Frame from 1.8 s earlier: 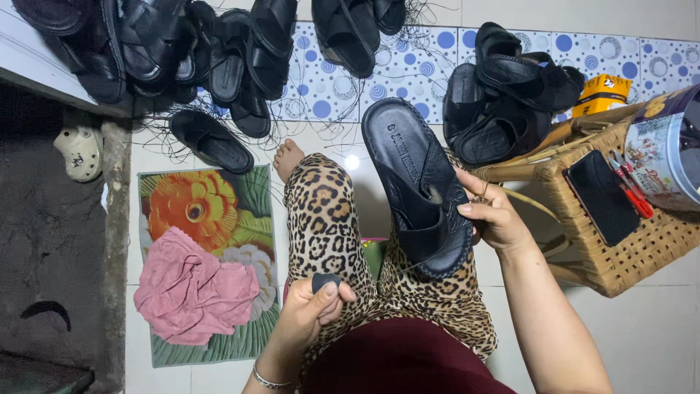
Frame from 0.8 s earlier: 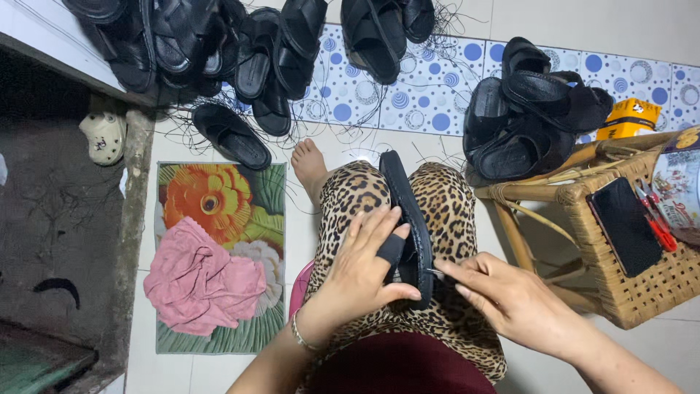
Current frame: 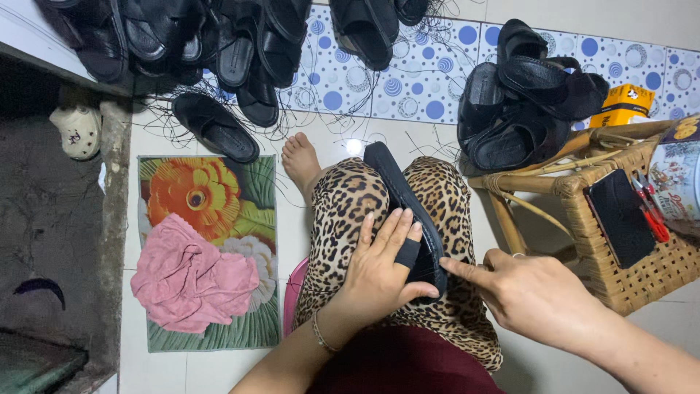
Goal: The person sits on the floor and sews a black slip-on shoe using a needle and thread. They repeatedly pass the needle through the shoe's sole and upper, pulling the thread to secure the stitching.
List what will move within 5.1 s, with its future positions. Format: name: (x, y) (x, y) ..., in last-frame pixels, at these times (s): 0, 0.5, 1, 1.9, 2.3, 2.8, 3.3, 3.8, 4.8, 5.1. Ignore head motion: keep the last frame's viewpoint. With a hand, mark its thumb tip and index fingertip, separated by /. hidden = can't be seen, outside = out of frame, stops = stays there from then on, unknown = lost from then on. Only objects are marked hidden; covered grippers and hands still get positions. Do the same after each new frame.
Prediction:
black cross-strap sandal: (409, 219) (407, 217) (409, 226) (411, 230) (406, 221) (403, 219) (400, 232) (404, 245) (398, 238) (397, 236)
sewing awl needle: (446, 266) (441, 262) (446, 266) (504, 262) (474, 236) (479, 252) (483, 267) (401, 290) (394, 286) (392, 285)
left hand: (441, 293)/(417, 227) (440, 294)/(416, 226) (424, 291)/(408, 289) (400, 253)/(396, 232) (440, 287)/(425, 223) (438, 285)/(438, 236) (414, 299)/(372, 310) (388, 306)/(375, 316) (396, 311)/(373, 305) (403, 315)/(378, 311)
right hand: (480, 291)/(445, 262) (456, 274)/(444, 262) (452, 279)/(445, 263) (517, 279)/(499, 239) (476, 254)/(454, 258) (571, 280)/(555, 295) (485, 281)/(479, 244) (423, 315)/(405, 288) (415, 304)/(396, 284) (404, 303)/(402, 290)

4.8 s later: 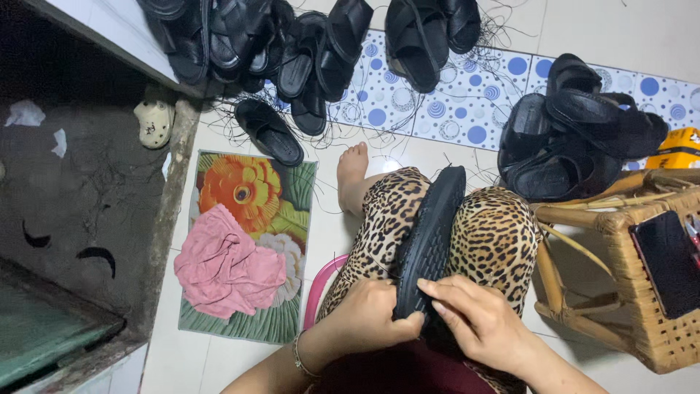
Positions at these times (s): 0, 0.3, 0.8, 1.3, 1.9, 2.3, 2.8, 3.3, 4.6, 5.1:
black cross-strap sandal: (429, 243) (427, 242) (434, 252) (432, 257) (439, 250) (436, 255) (437, 246) (441, 245) (444, 246) (452, 255)
sewing awl needle: (420, 287) (418, 286) (449, 297) (445, 305) hidden hidden hidden (519, 294) hidden (528, 297)
left hand: (419, 314)/(397, 307) (426, 320)/(401, 314) (396, 276)/(407, 272) (376, 334)/(394, 335) (429, 324)/(437, 294) (417, 309)/(414, 282) (450, 319)/(420, 257) (454, 314)/(435, 259) (465, 317)/(440, 257) (444, 301)/(441, 263)
right hand: (438, 307)/(422, 284) (428, 305)/(427, 292) (451, 311)/(456, 285) (448, 318)/(451, 297) (454, 320)/(449, 298) (471, 336)/(446, 305) (491, 339)/(491, 294) (509, 296)/(497, 311) (538, 340)/(536, 382) (524, 312)/(526, 282)

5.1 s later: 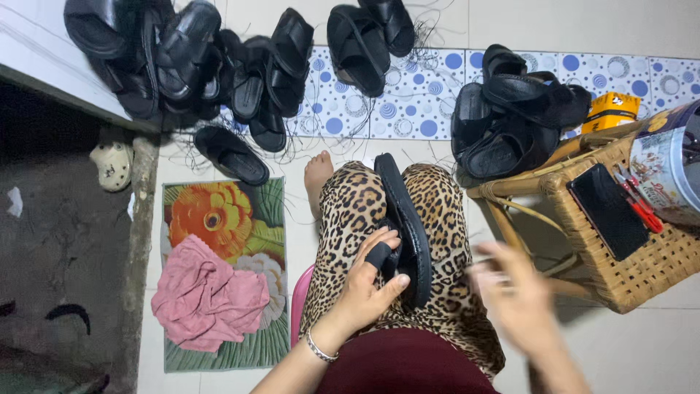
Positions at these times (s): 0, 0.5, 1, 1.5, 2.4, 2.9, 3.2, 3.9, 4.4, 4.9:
black cross-strap sandal: (406, 232) (397, 243) (395, 247) (393, 246) (421, 238) (401, 263) (408, 254) (434, 283) (440, 271) (404, 241)
sewing awl needle: (481, 259) (452, 291) (426, 320) (419, 318) hidden hidden hidden hidden hidden hidden
left hand: (405, 276)/(399, 243) (392, 231)/(378, 200) (394, 249)/(395, 242) (389, 251)/(388, 244) (441, 294)/(422, 295) (407, 204)/(403, 214) (388, 229)/(374, 247) (337, 305)/(329, 314) (336, 309)/(323, 319) (257, 253)/(255, 257)
right hand: (479, 274)/(478, 247) (414, 319)/(425, 272) (406, 320)/(419, 264) (400, 317)/(413, 262) (439, 241)/(456, 190) (423, 255)/(424, 203) (435, 228)/(435, 185) (472, 292)/(491, 252) (469, 301)/(497, 279) (435, 229)/(434, 207)

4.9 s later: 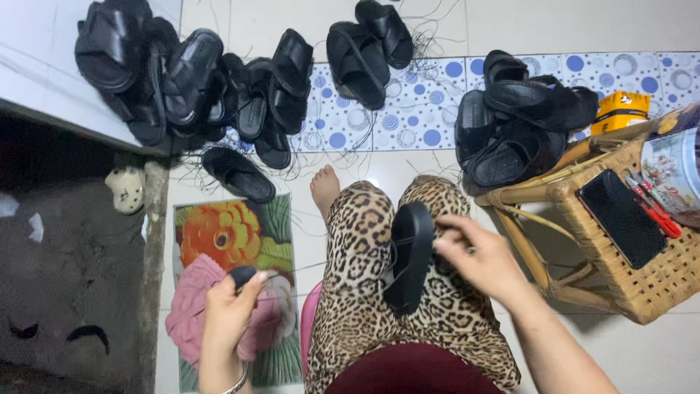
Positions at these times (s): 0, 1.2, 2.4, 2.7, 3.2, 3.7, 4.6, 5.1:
thin black thread: hidden hidden hidden hidden hidden (402, 246) (403, 248) (381, 247)
left hand: (263, 277)/(262, 280) (425, 271)/(405, 208) (397, 252)/(393, 266) (393, 249)/(402, 249) (408, 254)/(404, 253) (390, 235)/(395, 206) (365, 242)/(375, 242) (320, 211)/(321, 232)
right hand: (439, 246)/(437, 222) (462, 262)/(431, 240) (435, 249)/(442, 237) (436, 247)/(431, 228) (442, 250)/(431, 231) (482, 237)/(464, 220) (581, 176)/(574, 182) (441, 268)/(435, 255)

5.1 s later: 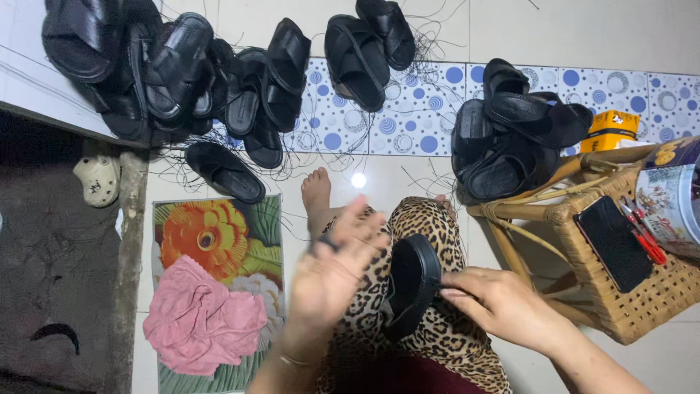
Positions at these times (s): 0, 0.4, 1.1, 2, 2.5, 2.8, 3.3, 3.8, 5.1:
black cross-strap sandal: (411, 285) (411, 285) (411, 285) (416, 281) (415, 282) (422, 274) (423, 279) (425, 278) (417, 290)
sewing awl needle: hidden hidden hidden hidden (436, 266) (443, 269) (444, 270) (445, 270) (474, 291)
thin black thread: (389, 279) (396, 275) (407, 277) hidden hidden hidden hidden hidden (421, 290)
left hand: (331, 244)/(332, 268) (286, 222)/(309, 236) (239, 241)/(243, 252) (440, 292)/(414, 238) (439, 296)/(413, 248) (432, 310)/(412, 311) (420, 275)/(413, 270) (417, 271)/(427, 257) (402, 271)/(407, 260)
right hand: (447, 298)/(440, 282) (475, 250)/(469, 283) (487, 289)/(456, 253) (475, 285)/(446, 261) (447, 271)/(454, 264) (454, 279)/(450, 262) (456, 285)/(448, 264) (457, 284)/(447, 262) (516, 285)/(506, 300)

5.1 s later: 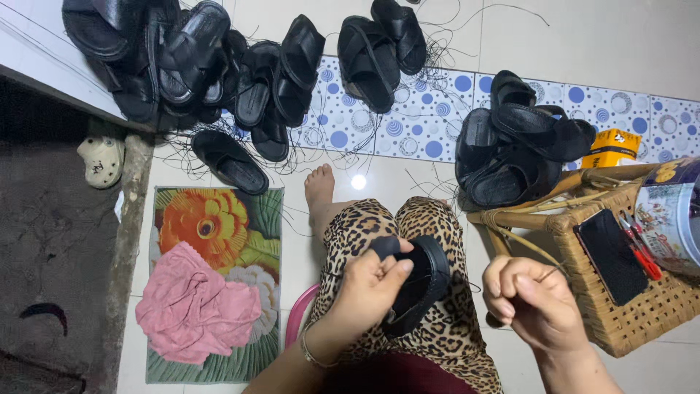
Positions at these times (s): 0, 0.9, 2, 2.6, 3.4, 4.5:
thin black thread: (424, 285) hidden (414, 273) (405, 272) (403, 272) (309, 267)
left hand: (405, 265)/(411, 255) (393, 269)/(400, 261) (397, 314)/(406, 318) (248, 205)/(267, 212) (269, 240)/(284, 241) (256, 269)/(239, 282)
right hand: (520, 282)/(508, 297) (527, 230)/(526, 237) (544, 231)/(548, 213) (465, 290)/(445, 305) (455, 261)/(452, 216) (475, 281)/(489, 229)

